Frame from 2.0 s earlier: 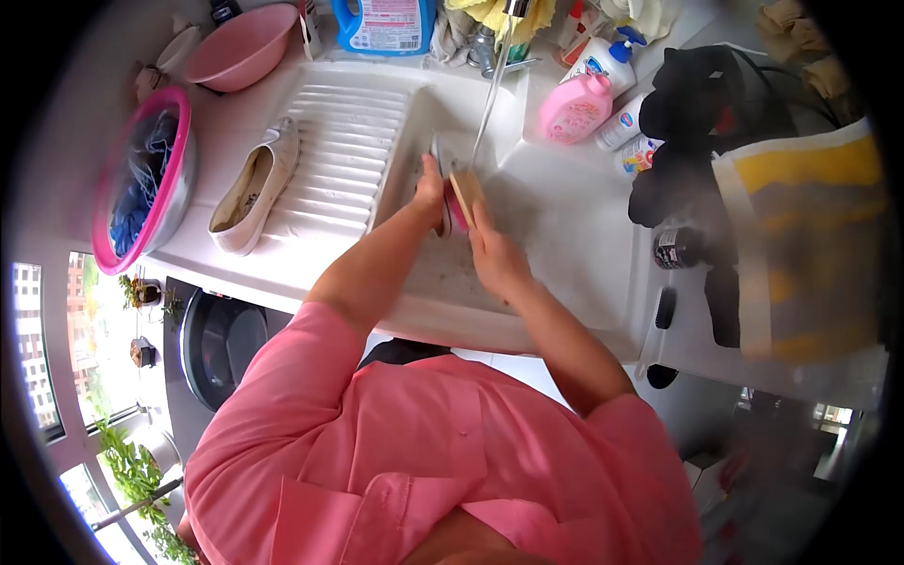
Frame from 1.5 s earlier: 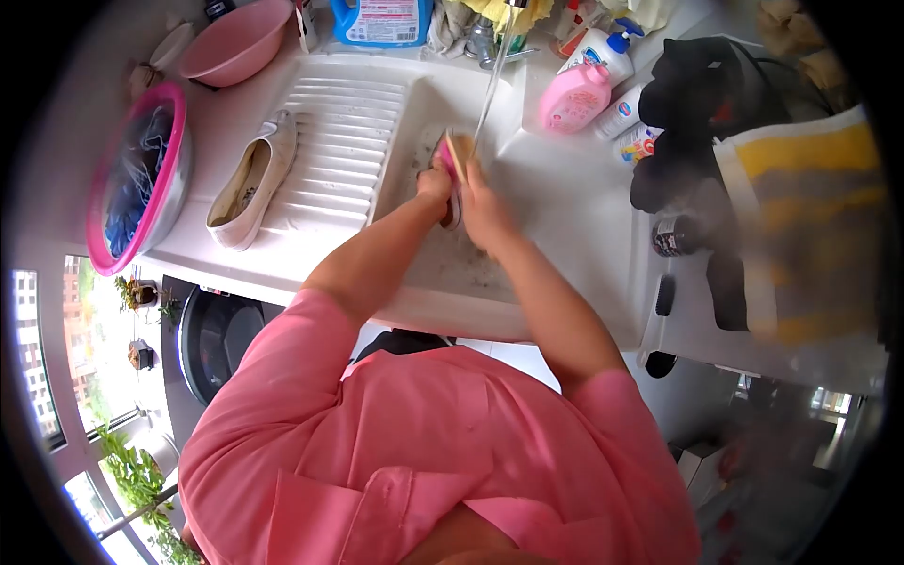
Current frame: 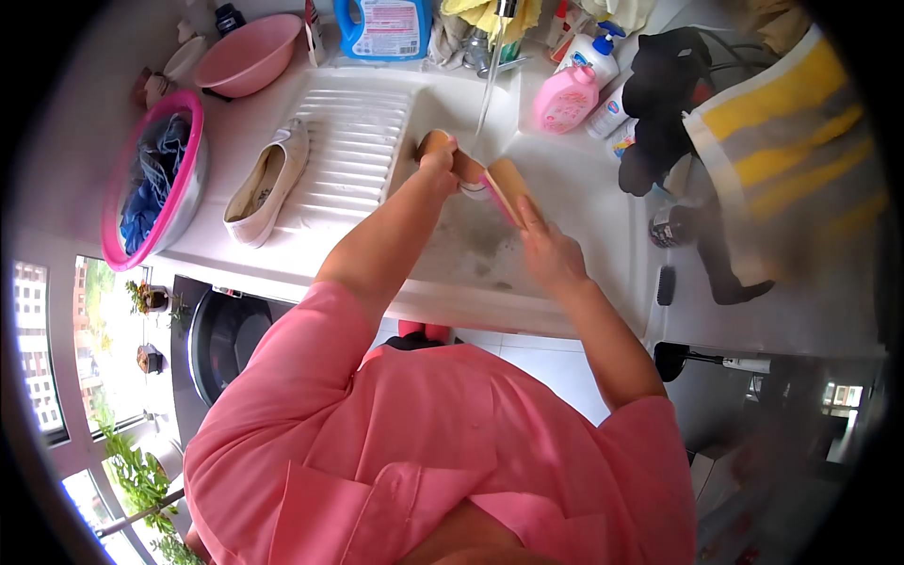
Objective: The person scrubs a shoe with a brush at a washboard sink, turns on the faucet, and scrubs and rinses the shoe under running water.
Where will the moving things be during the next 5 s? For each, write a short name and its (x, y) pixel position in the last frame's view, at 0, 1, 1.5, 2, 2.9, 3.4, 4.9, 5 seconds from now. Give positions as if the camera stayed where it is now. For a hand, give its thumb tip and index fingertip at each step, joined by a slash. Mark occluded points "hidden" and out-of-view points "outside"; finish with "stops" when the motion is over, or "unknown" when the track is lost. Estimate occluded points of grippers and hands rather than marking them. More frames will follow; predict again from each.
white flat shoe: (458, 165) (471, 184) (462, 212) (449, 188) (444, 194) (452, 213) (445, 177) (444, 176)
wooden brush with pink bristles: (514, 201) (478, 158) (468, 151) (474, 151) (465, 163) (472, 142) (482, 181) (487, 181)
left hand: (454, 135)/(457, 144) (467, 156)/(464, 152) (465, 206)/(459, 199) (444, 226)/(451, 207) (455, 163)/(447, 155) (467, 173)/(469, 170) (443, 177)/(452, 182) (445, 177)/(450, 179)
right hand: (528, 238)/(525, 199) (489, 174)/(494, 151) (470, 157)/(473, 143) (459, 155)/(477, 142) (472, 184)/(474, 158) (474, 161)/(475, 144) (480, 184)/(485, 174) (494, 189)/(489, 176)

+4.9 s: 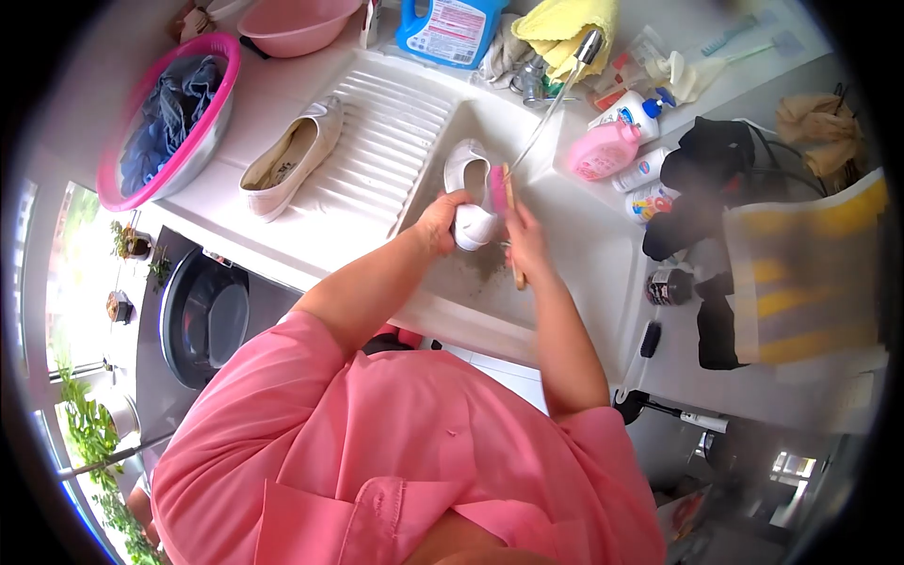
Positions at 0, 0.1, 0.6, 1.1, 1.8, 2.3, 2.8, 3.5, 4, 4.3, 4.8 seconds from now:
white flat shoe: (470, 195) (470, 194) (473, 207) (478, 229) (468, 216) (472, 201) (479, 199) (495, 181) (488, 224) (472, 202) (501, 187)
wooden brush with pink bristles: (508, 209) (518, 211) (498, 232) (509, 272) (487, 222) (499, 223) (509, 226) (558, 242) (556, 255) (547, 231) (566, 218)
left hand: (470, 195)/(475, 201) (472, 196)/(473, 198) (467, 185)/(451, 192) (474, 197)/(458, 203) (472, 199)/(454, 195) (459, 176)/(455, 179) (474, 176)/(471, 184) (481, 167)/(500, 171) (474, 197)/(499, 210) (476, 212)/(463, 206) (488, 218)/(477, 192)
right hand: (508, 212)/(511, 202) (524, 222)/(519, 207) (486, 197)/(485, 195) (493, 215)/(481, 224) (480, 197)/(477, 196) (500, 224)/(489, 208) (512, 236)/(499, 224) (567, 264)/(569, 243) (560, 276)/(569, 253) (542, 253)/(567, 233) (554, 247)/(582, 224)

